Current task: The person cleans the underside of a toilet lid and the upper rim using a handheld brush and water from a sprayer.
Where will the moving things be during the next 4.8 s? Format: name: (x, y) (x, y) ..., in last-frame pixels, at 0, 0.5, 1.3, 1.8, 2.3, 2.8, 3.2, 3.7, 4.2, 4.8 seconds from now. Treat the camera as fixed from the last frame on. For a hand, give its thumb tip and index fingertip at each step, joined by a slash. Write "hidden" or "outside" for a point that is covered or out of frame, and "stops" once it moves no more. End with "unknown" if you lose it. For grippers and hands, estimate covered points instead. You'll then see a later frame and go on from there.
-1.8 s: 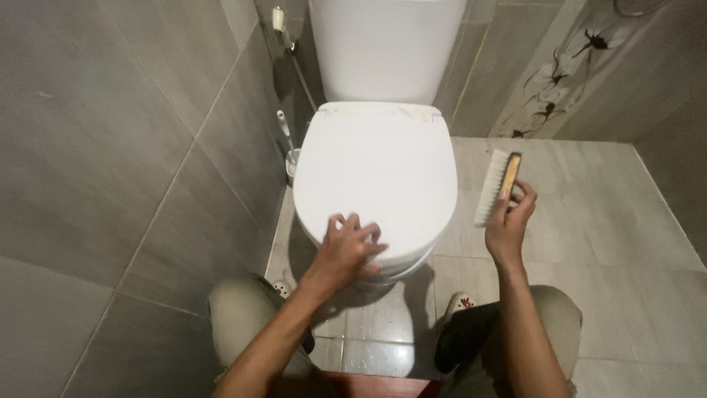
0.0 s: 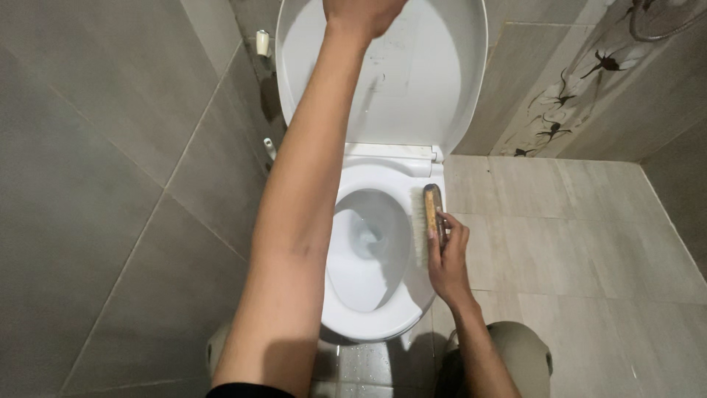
wooden scrub brush with white bristles: (429, 221) (405, 218) (406, 231) (387, 207) (380, 210) (368, 202) (352, 193) (338, 207) (347, 249) (359, 278)
right hand: (432, 232)/(441, 214) (408, 233)/(426, 215) (406, 245)/(425, 220) (491, 11)/(481, 18) outside outside outside outside (373, 263)/(363, 223) (369, 295)/(369, 263)

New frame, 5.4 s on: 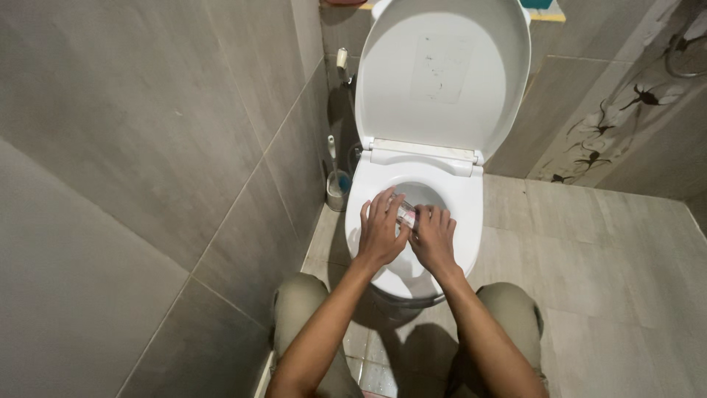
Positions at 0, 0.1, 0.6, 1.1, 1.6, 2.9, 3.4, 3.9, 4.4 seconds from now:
wooden scrub brush with white bristles: (409, 217) (408, 216) (394, 197) (394, 211) (404, 222) (414, 177) (423, 179) (436, 176) (424, 179)
cream bidet sprayer with hose: (341, 60) (341, 60) (341, 60) (341, 60) (330, 53) (386, 173) (384, 176) (374, 175) (387, 176)
left hand: (405, 225)/(401, 195) (404, 223)/(400, 195) (371, 158)/(357, 146) (346, 107)/(333, 101) (339, 63)/(328, 63) (388, 185)/(382, 185) (386, 189)/(381, 190) (376, 190)/(369, 191) (388, 191)/(383, 190)
right hand: (408, 231)/(416, 206) (408, 231)/(415, 206) (397, 217)/(409, 193) (400, 230)/(410, 205) (407, 241)/(420, 215) (413, 192)/(422, 168) (424, 193)/(432, 172) (433, 191)/(446, 172) (424, 194)/(432, 173)

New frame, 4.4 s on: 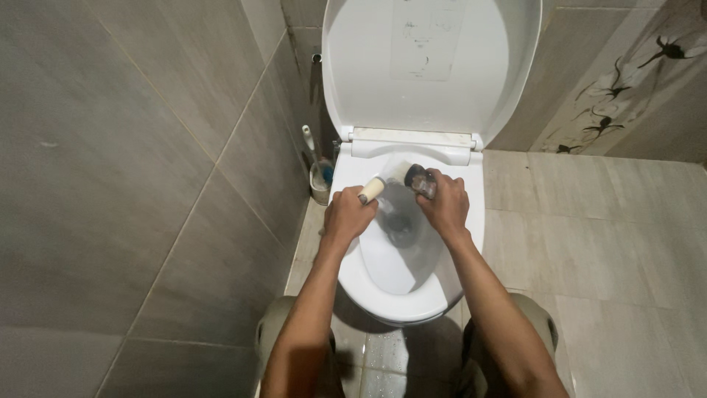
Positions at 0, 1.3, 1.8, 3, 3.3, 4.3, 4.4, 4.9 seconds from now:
wooden scrub brush with white bristles: (418, 180) (418, 177) (435, 167) (467, 167) (470, 170) (490, 175) (491, 177) (455, 199)
cream bidet sprayer with hose: (371, 191) (366, 183) (333, 129) (480, 92) (452, 150) (465, 164) (448, 180) (327, 225)
left hand: (375, 202)/(370, 200) (371, 195)/(367, 193) (348, 127)/(346, 137) (458, 100)/(443, 95) (434, 142)/(425, 133) (438, 153)/(432, 148) (426, 166)/(422, 161) (335, 210)/(331, 206)
right hand: (419, 198)/(427, 173) (411, 184)/(430, 174) (423, 180)/(449, 164) (455, 173)/(485, 161) (457, 177)/(486, 166) (475, 182)/(505, 171) (476, 184)/(506, 173) (446, 210)/(470, 190)

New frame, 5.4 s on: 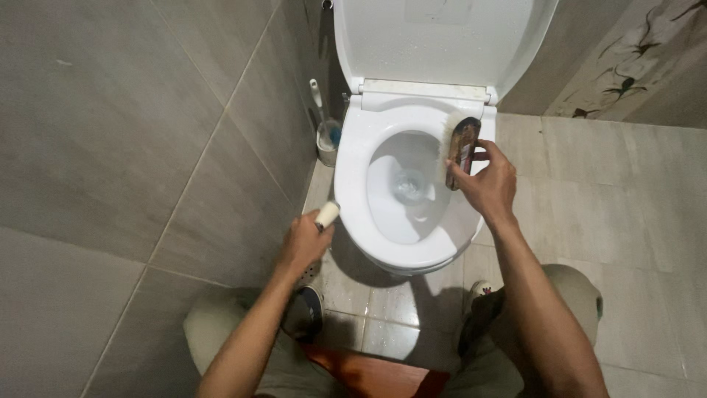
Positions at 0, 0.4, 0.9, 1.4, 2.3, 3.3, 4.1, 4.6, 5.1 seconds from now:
wooden scrub brush with white bristles: (460, 151) (465, 157) (519, 158) (534, 162) (493, 158) (412, 138) (418, 165) (417, 141) (404, 117)
cream bidet sprayer with hose: (327, 216) (336, 201) (381, 172) (420, 194) (378, 170) (293, 40) outside outside outside
left hand: (330, 226)/(326, 219) (341, 209)/(335, 209) (384, 185)/(372, 182) (413, 204)/(407, 198) (382, 184)/(371, 178) (308, 40)/(305, 49) outside outside (373, 125)/(353, 118)
right hand: (449, 166)/(473, 146) (455, 172)/(479, 150) (503, 171)/(533, 152) (520, 174)/(551, 156) (480, 170)/(509, 146) (401, 157)/(424, 128) (414, 182)/(431, 153) (411, 160)/(431, 131) (392, 130)/(414, 110)

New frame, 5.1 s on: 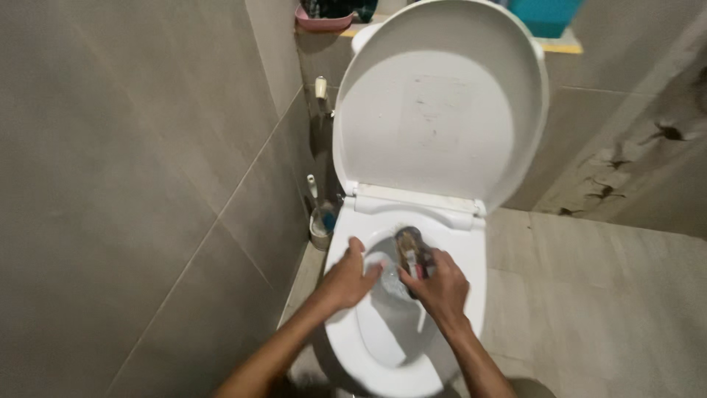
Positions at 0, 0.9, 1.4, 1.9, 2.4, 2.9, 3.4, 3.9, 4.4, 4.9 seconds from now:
wooden scrub brush with white bristles: (413, 256) (400, 270) (389, 241) (407, 145) (457, 88) (430, 119) (506, 88) (423, 74) (525, 120) (396, 84)
left hand: (380, 261)/(358, 247) (418, 273)/(413, 275) (391, 225)/(373, 208) (426, 151)/(390, 125) (472, 103)/(448, 67) (441, 132)/(428, 99) (496, 110)/(507, 75) (432, 96)/(420, 65) (500, 135)/(525, 113) (413, 102)/(386, 79)
right hand: (400, 269)/(424, 250) (411, 300)/(418, 276) (445, 296)/(468, 273) (445, 278)/(462, 260) (458, 246)/(473, 212) (469, 239)/(495, 201) (465, 241)/(480, 207) (472, 261)/(489, 233) (472, 251)/(484, 222) (462, 248)/(475, 215)

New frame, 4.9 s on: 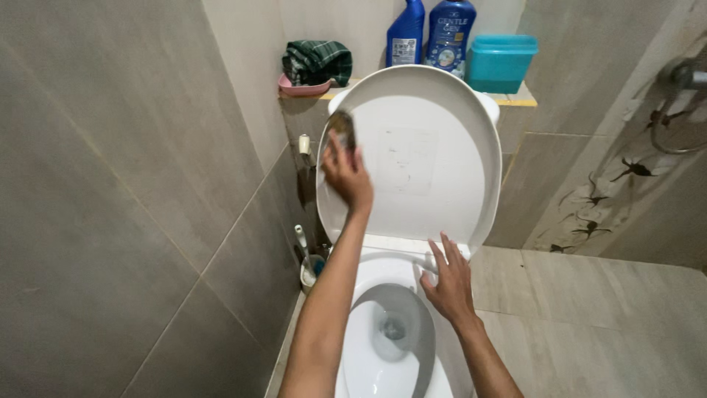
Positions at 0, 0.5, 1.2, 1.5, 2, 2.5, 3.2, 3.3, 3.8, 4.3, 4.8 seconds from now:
wooden scrub brush with white bristles: (344, 137) (431, 188) (408, 118) (436, 198) (348, 130) (434, 198) (433, 116) (463, 147) (359, 193) (432, 100) (402, 214)
left hand: (361, 149)/(334, 134) (424, 206)/(429, 183) (405, 142)/(397, 119) (425, 214)/(430, 193) (365, 146)/(339, 128) (419, 210)/(432, 193) (430, 142)/(423, 116) (446, 165)/(453, 142) (368, 206)/(353, 187) (429, 124)/(420, 98) (399, 226)/(401, 206)
right hand: (426, 274)/(432, 242) (425, 276)/(428, 244) (426, 277)/(434, 242) (430, 276)/(435, 255) (427, 277)/(431, 256) (427, 281)/(433, 268) stops

